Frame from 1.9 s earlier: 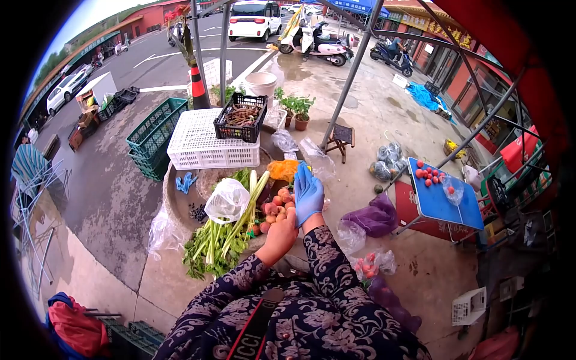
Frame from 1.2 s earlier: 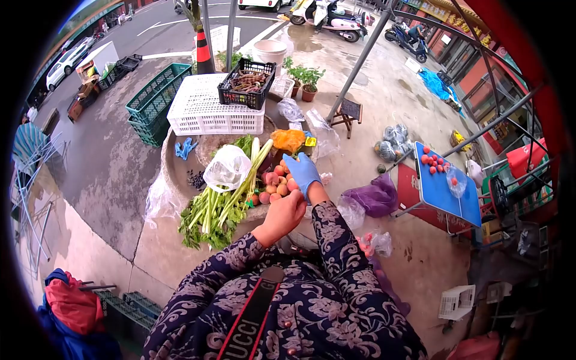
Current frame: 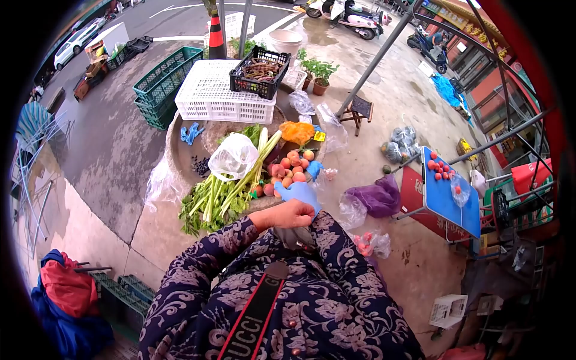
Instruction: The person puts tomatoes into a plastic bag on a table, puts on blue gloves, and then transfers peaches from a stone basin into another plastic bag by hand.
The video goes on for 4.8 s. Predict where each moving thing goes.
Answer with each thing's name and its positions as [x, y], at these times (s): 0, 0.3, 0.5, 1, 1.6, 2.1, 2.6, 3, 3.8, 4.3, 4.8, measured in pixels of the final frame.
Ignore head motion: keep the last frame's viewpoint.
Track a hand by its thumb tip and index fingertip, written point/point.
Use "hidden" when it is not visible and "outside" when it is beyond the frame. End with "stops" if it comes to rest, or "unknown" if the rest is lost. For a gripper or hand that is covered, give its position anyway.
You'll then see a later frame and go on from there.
orange-red peach: hidden hidden hidden hidden hidden [273, 161] [280, 149] [278, 159] [237, 162] stops
pink-red peach: hidden [297, 178] [297, 178] [297, 178] [297, 178] [297, 178] [297, 178] [297, 178] [297, 178] [301, 172] [235, 186]
left hand: [309, 221]/[308, 222] [319, 211]/[314, 207] [317, 202]/[307, 202] [316, 226]/[312, 229] [229, 178]/[226, 188] [218, 159]/[218, 160] [219, 165]/[219, 164] [221, 166]/[222, 166] [218, 172]/[220, 172] [225, 171]/[227, 171] [224, 171]/[226, 171]
right hand: [289, 186]/[289, 173] [304, 183]/[308, 171] [303, 172]/[306, 162] [297, 186]/[281, 196] [280, 164]/[278, 165] [270, 167]/[274, 151] [278, 152]/[280, 143] [286, 150]/[270, 158] [288, 170]/[287, 154] [304, 158]/[290, 166] [230, 178]/[236, 177]

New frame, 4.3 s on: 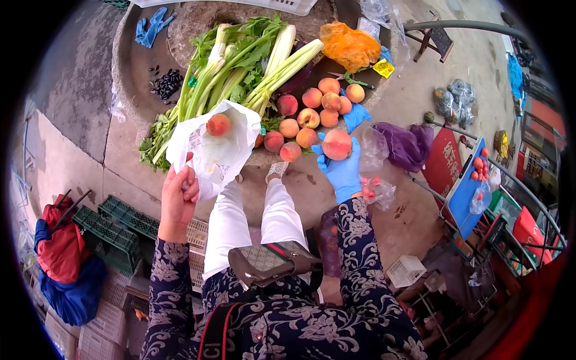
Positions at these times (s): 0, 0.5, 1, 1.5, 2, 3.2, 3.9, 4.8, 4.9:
white plastic bag: [214, 144] [203, 146] [199, 148] [204, 147] [186, 154] [191, 149] stops
orange-red peach: [218, 125] [212, 126] [208, 127] [214, 126] [199, 129] [203, 128] [203, 133] [200, 127] [203, 127]
pink-red peach: [337, 144] [214, 150] [196, 145] [200, 144] [190, 146] [190, 143] [192, 147] hidden hidden
pink and yellow peach: [307, 138] [307, 138] [305, 135] [326, 142] [280, 138] [185, 161] hidden hidden hidden
yellow and red peach: [290, 151] [290, 151] [290, 152] [300, 148] [248, 150] [210, 148] stops
pink-red peach: [274, 141] [274, 141] [274, 141] [274, 141] hidden [292, 138] [292, 109] [192, 150] [189, 141]
orange-pink peach: [289, 128] [289, 128] [289, 128] [289, 128] hidden [285, 133] [270, 116] [184, 146] [172, 152]
left hand: [185, 167]/[191, 154] [183, 174]/[190, 159] [173, 168]/[180, 151] [181, 169]/[187, 152] [170, 176]/[177, 154] [163, 175]/[173, 151] [170, 176]/[181, 151] [161, 185]/[173, 159] [154, 183]/[167, 159]
right hand: [355, 137]/[324, 136] [202, 154]/[215, 140] [282, 161]/[290, 137] [335, 135]/[308, 128] [276, 127]/[241, 131] [283, 140]/[288, 130] [302, 104]/[275, 103] [184, 157]/[192, 138] [195, 151]/[195, 142]

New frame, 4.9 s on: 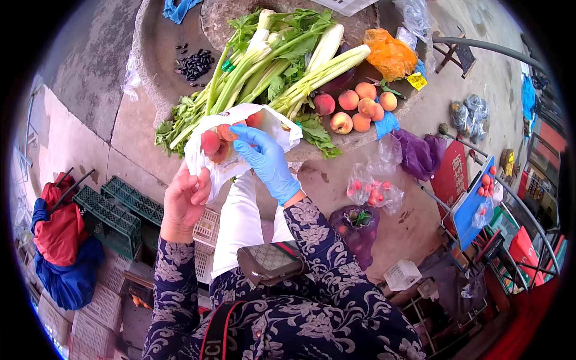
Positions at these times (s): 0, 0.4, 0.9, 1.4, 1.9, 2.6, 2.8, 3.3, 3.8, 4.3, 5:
white plastic bag: [241, 139] [223, 137] [225, 135] [227, 134] [225, 136] [231, 139] [233, 139] [238, 149] [302, 142] stops
yellow and red peach: [249, 139] [249, 139] [255, 139] [252, 140] [252, 141] [255, 140] [254, 139] [251, 153] [313, 150] [314, 145] [317, 147]
pink-red peach: [229, 131] [231, 112] [235, 109] [231, 109] [227, 108] hidden hidden hidden hidden hidden hidden
dark orange peach: hidden [284, 133] [289, 132] [306, 144] [318, 126] [320, 117] [330, 134] [345, 160] [385, 208] [305, 159] [327, 162]
dark red peach: [323, 103] [323, 103] [323, 103] [323, 103] [323, 103] [332, 109] [326, 116] [306, 142] [351, 201] [303, 184] [367, 175]
left hand: [192, 177]/[205, 149] [173, 156]/[184, 129] [185, 155]/[196, 130] [191, 159]/[201, 134] [190, 162]/[202, 136] [198, 170]/[208, 137] [194, 166]/[206, 134] [190, 203]/[217, 158] [254, 165]/[285, 136] [275, 171]/[283, 145] [259, 155]/[271, 136]
right hand: [239, 144]/[236, 133] [280, 139]/[292, 121] [296, 139]/[300, 126] [318, 134]/[298, 137] [308, 137]/[318, 117] [305, 128]/[322, 111] [329, 134]/[322, 123] [363, 175]/[327, 134] [398, 211]/[374, 198] [320, 144]/[291, 159] [386, 179]/[375, 155]

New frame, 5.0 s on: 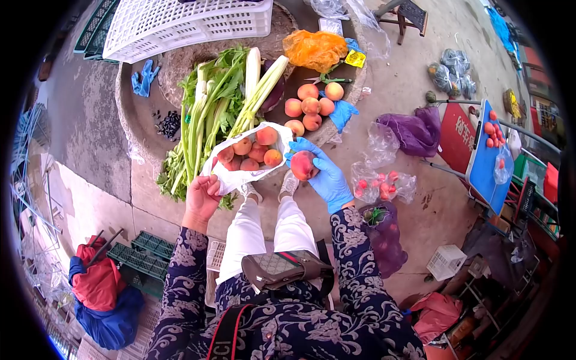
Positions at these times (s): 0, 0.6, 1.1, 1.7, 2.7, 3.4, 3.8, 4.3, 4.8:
dark red peach: [303, 165] [282, 160] [207, 170] hidden [167, 146] stops
small orange-yellow peach: [311, 106] [311, 106] [311, 106] [311, 106] [255, 157] [256, 160] [254, 152] stops
orange peach: [325, 106] [325, 106] [325, 106] hidden [322, 105] [273, 133] hidden hidden hidden
orange peach: [311, 121] [311, 121] [311, 121] [311, 121] [309, 120] [271, 149] [235, 158] stops
red and yellow peach: [293, 107] [293, 107] [293, 107] [293, 107] [293, 107] [293, 107] [293, 107] [295, 103] [279, 124]
orange-pink peach: [308, 93] [308, 93] [308, 93] [308, 93] [308, 93] [308, 93] [308, 93] [308, 90] [311, 112]
left hand: [206, 177]/[216, 160] [215, 179]/[198, 172] [204, 169]/[207, 157] [172, 144]/[156, 141] [213, 161]/[215, 157] [231, 179]/[226, 155] [223, 180]/[219, 155] [226, 174]/[222, 149] [226, 175]/[226, 152]
right hand: [316, 161]/[301, 143] [292, 148]/[278, 143] [308, 115]/[313, 111] [298, 109]/[304, 101] [307, 126]/[311, 110] [259, 162]/[264, 133] [272, 130]/[276, 117] [289, 106]/[295, 92] [315, 100]/[287, 97]

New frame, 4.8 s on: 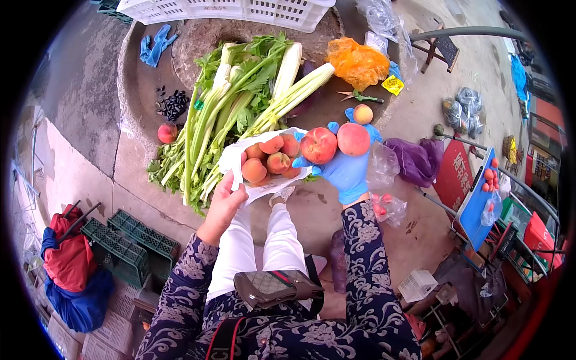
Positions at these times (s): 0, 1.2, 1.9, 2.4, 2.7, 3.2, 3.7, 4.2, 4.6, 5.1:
white plastic bag: [264, 162] [274, 161] [267, 166] [267, 166] [265, 167] [263, 169] [260, 170] [262, 172] [276, 184] [336, 140]
red and yellow peach: [319, 145] [264, 157] [260, 159] [259, 160] [259, 159] [255, 158] [251, 160] [252, 160] [260, 169] [321, 128]
orange-pink peach: [353, 139] [242, 165] [239, 168] [237, 168] [237, 168] [232, 172] [229, 174] [232, 176] [241, 188] [310, 149]
yellow-pink peach: [363, 114] [365, 114] [298, 162] [306, 156] hidden hidden hidden hidden hidden hidden
pale yellow and red peach: [317, 139] [317, 139] [317, 139] [331, 140] [336, 154] [239, 190] [235, 189] [236, 191] [249, 207] [321, 163]
pale orange-pink peach: hidden hidden hidden hidden [321, 132] [321, 132] [313, 122] [247, 195] [287, 230] [354, 172]
left hand: [246, 193]/[248, 163] [240, 192]/[242, 169] [236, 197]/[238, 172] [230, 196]/[232, 168] [231, 196]/[233, 168] [226, 198]/[228, 171] [224, 200]/[229, 180] [227, 201]/[233, 180] [239, 209]/[243, 196] [313, 174]/[313, 167]
right hand: [369, 133]/[339, 120] [351, 117]/[369, 108] [309, 164]/[310, 145] [328, 145]/[335, 131] [358, 149]/[321, 146] [300, 154]/[299, 151] [320, 116]/[331, 106] [300, 162]/[318, 151] [338, 166]/[328, 176] [386, 126]/[378, 128]

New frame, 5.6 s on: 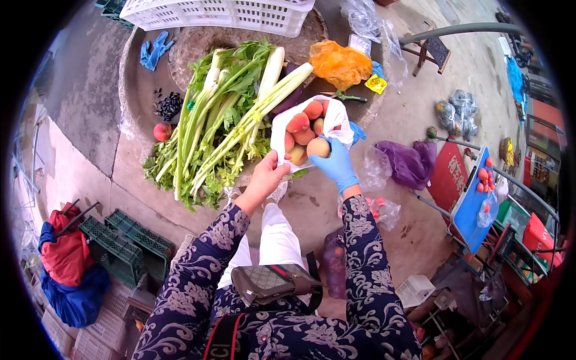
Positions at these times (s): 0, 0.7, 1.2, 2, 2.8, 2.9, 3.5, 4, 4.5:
pale yellow and red peach: [297, 155] [296, 152] [297, 150] hidden [296, 147] [296, 147] [306, 158] [327, 156] [290, 141]
pale orange-pink peach: [318, 148] [331, 142] [343, 157] [289, 166] [349, 106] stops
left hand: [288, 166]/[290, 156] [285, 156]/[287, 147] [280, 153]/[278, 150] [237, 169]/[249, 175] [284, 160]/[279, 143] [280, 161]/[276, 146] [276, 174]/[278, 161] [271, 170]/[271, 156] [275, 170]/[282, 151]
right hand: [312, 152]/[318, 139] [355, 138]/[318, 140] [359, 156]/[334, 152] [282, 177]/[296, 151] [356, 106]/[361, 103] [353, 112]/[353, 109] [297, 166]/[309, 152] [348, 152]/[319, 141] [304, 152]/[310, 150]

